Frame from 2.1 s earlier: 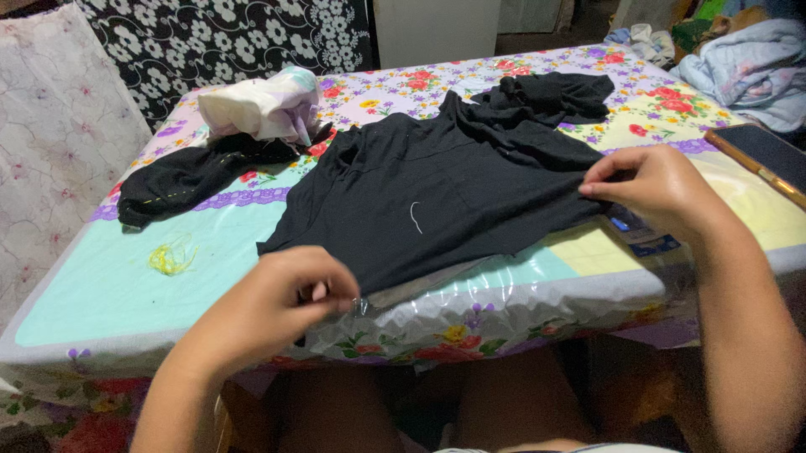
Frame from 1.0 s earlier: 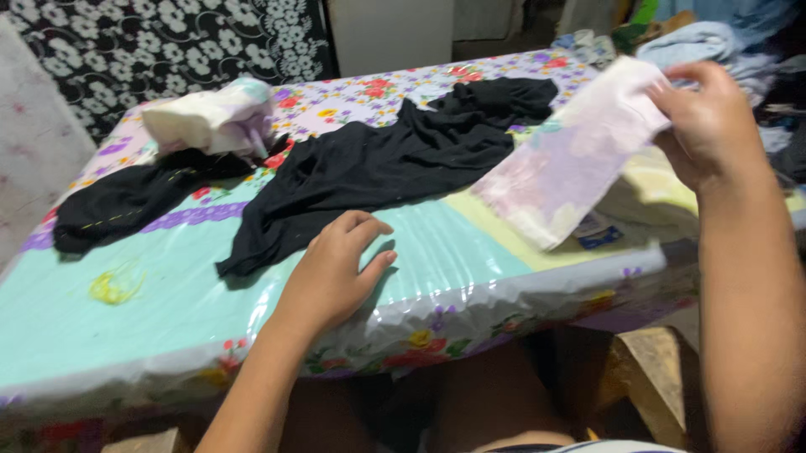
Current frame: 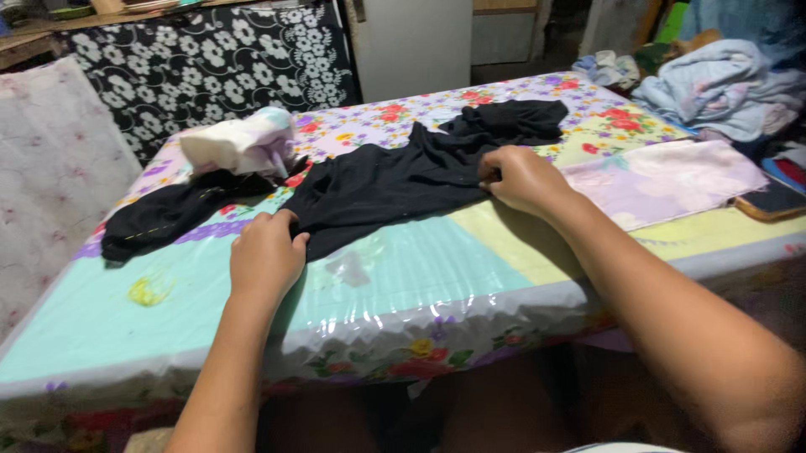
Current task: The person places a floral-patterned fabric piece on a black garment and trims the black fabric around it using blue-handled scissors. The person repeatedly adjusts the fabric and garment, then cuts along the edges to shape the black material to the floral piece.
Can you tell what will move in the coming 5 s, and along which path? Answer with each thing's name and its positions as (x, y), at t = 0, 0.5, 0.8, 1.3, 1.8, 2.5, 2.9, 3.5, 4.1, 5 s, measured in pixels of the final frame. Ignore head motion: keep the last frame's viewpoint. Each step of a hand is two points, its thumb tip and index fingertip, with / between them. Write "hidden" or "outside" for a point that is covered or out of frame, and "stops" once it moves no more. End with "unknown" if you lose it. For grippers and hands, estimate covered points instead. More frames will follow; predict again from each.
large black garment: (390, 182) (399, 184) (401, 190) (402, 222) (390, 217) (373, 228) (392, 232) (404, 243) (392, 256) (386, 194)
left hand: (304, 236)/(293, 224) (277, 233)/(270, 218) (304, 245)/(295, 228) (283, 307)/(283, 298) (249, 250)/(262, 231) (257, 333)/(258, 322) (293, 281)/(335, 250) (479, 197)/(484, 166) (471, 211)/(469, 169) (586, 171)/(562, 158)
right hand: (487, 186)/(484, 176) (517, 160)/(517, 149) (508, 186)/(508, 174) (571, 196)/(569, 193) (426, 236)/(422, 205) (428, 306)/(422, 293) (561, 224)/(580, 220) (532, 202)/(545, 199) (454, 205)/(448, 178) (666, 206)/(674, 194)

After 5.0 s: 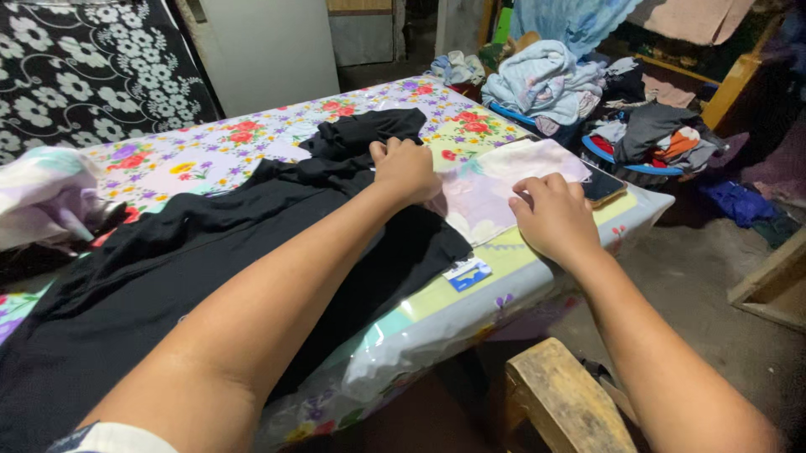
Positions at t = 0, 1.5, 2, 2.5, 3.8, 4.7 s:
rectangular pink floral fabric piece: (504, 186) (222, 329) (227, 323) (242, 314) (260, 312) (260, 312)
left hand: (443, 179)/(421, 167) (109, 339)/(86, 310) (174, 301)/(165, 269) (224, 335)/(155, 287) (358, 193)/(350, 141) (355, 199)/(350, 181)
right hand: (513, 206)/(519, 193) (306, 235)/(315, 241) (256, 254)/(258, 206) (304, 272)/(315, 225) (382, 159)/(392, 160) (363, 186)/(363, 173)

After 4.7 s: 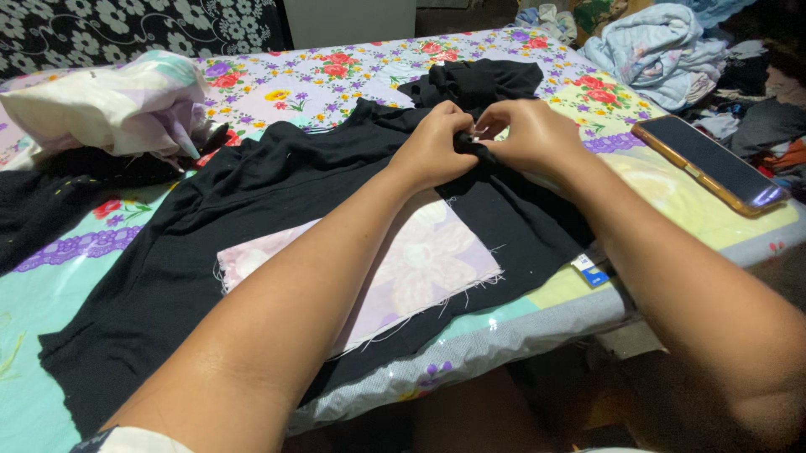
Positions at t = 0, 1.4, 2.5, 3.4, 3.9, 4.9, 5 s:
large black garment: (334, 182) (359, 192) (330, 219) (330, 209) (353, 163) (363, 138) (356, 138)
rectangular pink floral fabric piece: (390, 264) (390, 264) (390, 264) (390, 264) (390, 264) (378, 196) (379, 203)
blue-handled scissors: hidden (632, 173) (615, 188) stops
left hand: (472, 157)/(468, 137) (426, 110)/(438, 82) (240, 400)/(218, 352) (74, 287)/(62, 259) (230, 184)/(255, 145) (303, 183)/(290, 159) (294, 177)/(275, 144)
right hand: (483, 145)/(483, 130) (632, 206)/(641, 174) (588, 212)/(608, 192) (507, 167)/(504, 158) (439, 130)/(431, 110) (434, 155)/(438, 137) (432, 158)/(438, 140)

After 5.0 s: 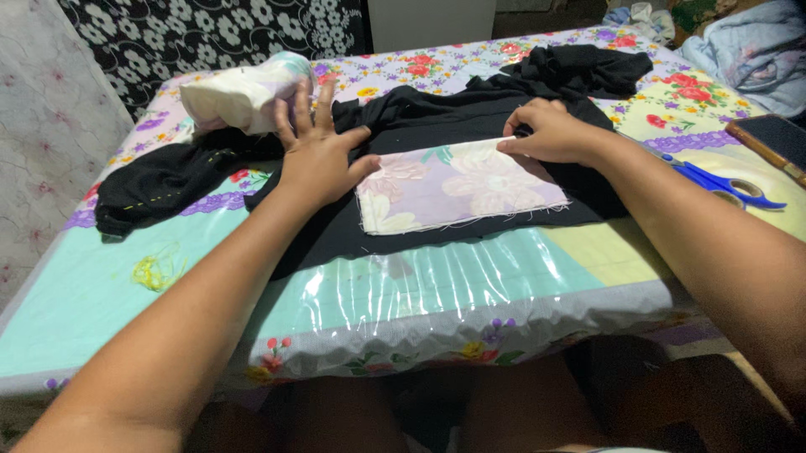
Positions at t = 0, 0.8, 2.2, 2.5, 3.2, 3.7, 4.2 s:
large black garment: (435, 130) (435, 130) (435, 130) (435, 130) (420, 143) (423, 145) (415, 148)
rectangular pink floral fabric piece: (456, 186) (445, 169) (373, 226) (373, 223) (373, 225) (365, 228) (366, 228)
left hand: (377, 162)/(363, 132) (352, 139)/(346, 133) (298, 265)/(283, 226) (252, 264)/(224, 235) (293, 196)/(292, 186) (242, 172)/(252, 173) (254, 192)/(239, 181)
right hand: (503, 153)/(510, 136) (515, 92)/(511, 101) (439, 160)/(439, 141) (437, 168)/(441, 147) (437, 168)/(437, 139) (433, 173)/(435, 142) (432, 173)/(432, 151)

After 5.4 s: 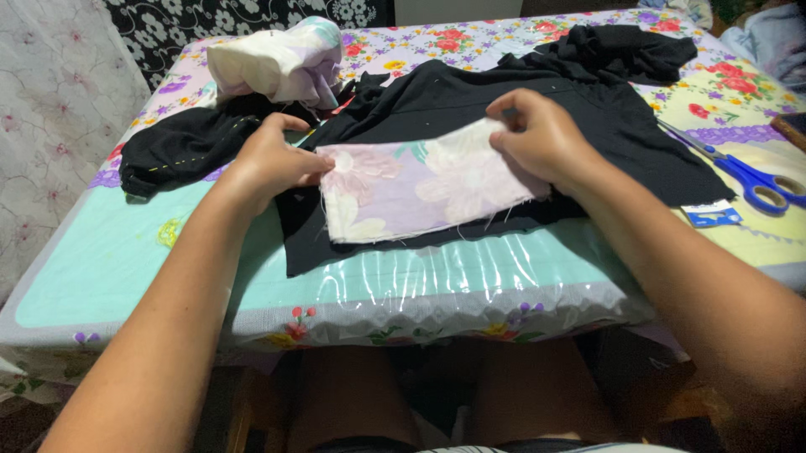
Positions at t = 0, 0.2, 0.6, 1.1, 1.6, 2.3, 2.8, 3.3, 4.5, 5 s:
large black garment: (466, 116) (466, 116) (466, 116) (466, 116) (466, 116) (466, 116) (466, 116) (518, 143) (516, 134) (516, 134)
rectangular pink floral fabric piece: (428, 185) (423, 183) (429, 183) (419, 190) (421, 192) (421, 192) (420, 194) (416, 196) (428, 182) (425, 193)
left hand: (327, 166)/(307, 133) (328, 168)/(296, 133) (330, 166)/(313, 123) (407, 224)/(374, 162) (341, 237)/(318, 192) (306, 224)/(289, 207) (339, 232)/(327, 207) (264, 211)/(268, 185) (333, 155)/(299, 114) (345, 201)/(342, 170)
right hand: (495, 140)/(496, 114) (492, 142)/(502, 112) (498, 143)/(512, 107) (457, 186)/(457, 149) (676, 145)/(681, 140) (577, 194)/(581, 174) (534, 206)/(527, 199) (479, 211)/(466, 188) (486, 121)/(490, 127) (486, 151)/(495, 118)

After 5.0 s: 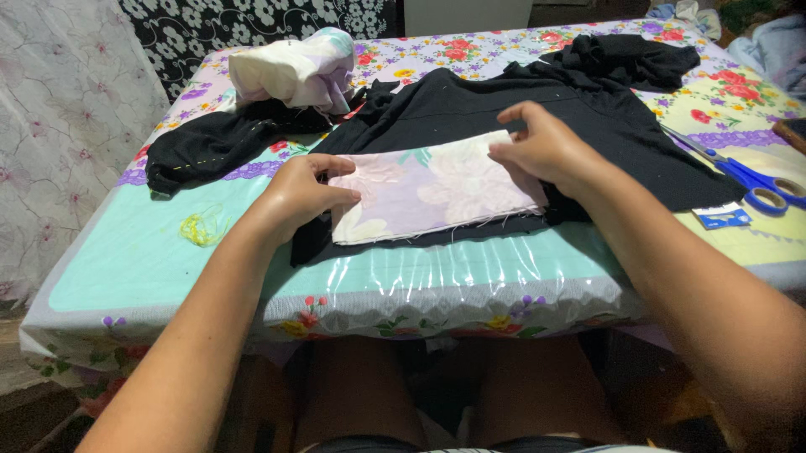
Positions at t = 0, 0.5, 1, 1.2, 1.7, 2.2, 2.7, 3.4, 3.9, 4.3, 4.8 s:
large black garment: (485, 120) (485, 120) (485, 120) (485, 120) (485, 120) (535, 140) (546, 139) (537, 140) (536, 134) stops
blue-handled scissors: (740, 175) (740, 175) (740, 175) (740, 175) (780, 180) outside (783, 291) (681, 262) (662, 259) (655, 249) (624, 238)
left hand: (358, 196)/(355, 167) (406, 193)/(405, 160) (291, 171)/(273, 163) (298, 157)/(286, 134) (523, 229)/(520, 210) (531, 209)/(532, 212) (557, 219)/(543, 216) (545, 216)/(538, 224) (558, 216)/(548, 211) (543, 219)/(545, 224) (541, 218)/(544, 223)
right hand: (492, 150)/(502, 119) (409, 207)/(402, 177) (500, 225)/(495, 187) (552, 203)/(541, 180) outside/(805, 172) (804, 202)/outside (801, 293)/(709, 346) (632, 259)/(595, 307) (629, 268)/(604, 317) (640, 257)/(594, 309) (624, 249)/(601, 306)

